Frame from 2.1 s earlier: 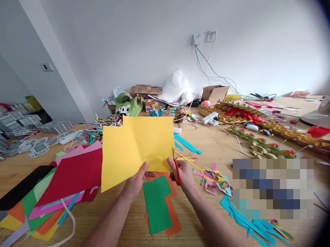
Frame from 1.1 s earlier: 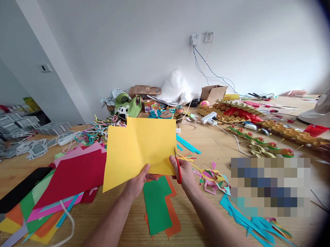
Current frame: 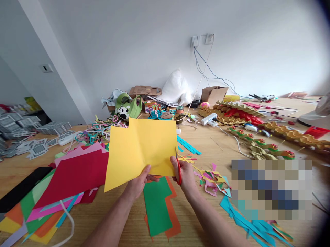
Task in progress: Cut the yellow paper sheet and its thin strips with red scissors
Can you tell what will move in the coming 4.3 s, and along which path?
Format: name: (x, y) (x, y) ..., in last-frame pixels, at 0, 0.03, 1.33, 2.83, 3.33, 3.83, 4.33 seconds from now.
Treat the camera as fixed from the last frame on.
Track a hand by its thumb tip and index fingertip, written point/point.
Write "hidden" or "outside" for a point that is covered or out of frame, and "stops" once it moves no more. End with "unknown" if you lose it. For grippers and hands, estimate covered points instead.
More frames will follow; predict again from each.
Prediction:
red scissors: (179, 168) (179, 168) (182, 166) (183, 165) stops
right hand: (170, 157)/(173, 172) (170, 157)/(173, 172) (172, 156)/(174, 170) (174, 154)/(172, 167) stops

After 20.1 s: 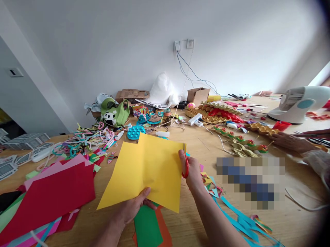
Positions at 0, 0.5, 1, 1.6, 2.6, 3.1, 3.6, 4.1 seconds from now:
yellow paper sheet: (143, 171) (129, 162) (99, 157) (69, 158) (72, 164) (55, 172) (67, 178) (77, 169)
red scissors: (186, 162) (198, 158) (172, 169) (141, 168) (151, 164) (170, 174) (149, 172) (149, 170)
left hand: (150, 188)/(154, 180) (140, 180)/(142, 175) (119, 171)/(116, 160) (95, 169)/(92, 164) (100, 168)/(99, 161) (94, 169)/(94, 163) (94, 173)/(95, 170) (102, 170)/(102, 168)
right hand: (179, 151)/(172, 161) (195, 149)/(188, 160) (173, 166)/(174, 166) (139, 173)/(137, 173) (151, 163)/(147, 162) (165, 170)/(165, 170) (149, 169)/(149, 170) (149, 167)/(150, 169)

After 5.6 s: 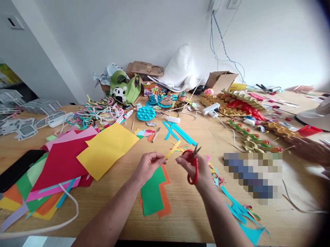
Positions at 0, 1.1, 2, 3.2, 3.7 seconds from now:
red scissors: (193, 162) (174, 155) (173, 157) (173, 157) (171, 160)
yellow paper strip: (172, 151) (169, 142) (171, 141) (171, 141) (168, 143)
left hand: (167, 159)/(167, 161) (170, 139)/(171, 138) (173, 143)/(170, 136) (173, 143)/(170, 137) (169, 141)/(168, 136)
right hand: (178, 156)/(184, 160) (166, 146)/(167, 155) (166, 147)/(165, 159) (167, 146)/(166, 161) (162, 150)/(166, 162)

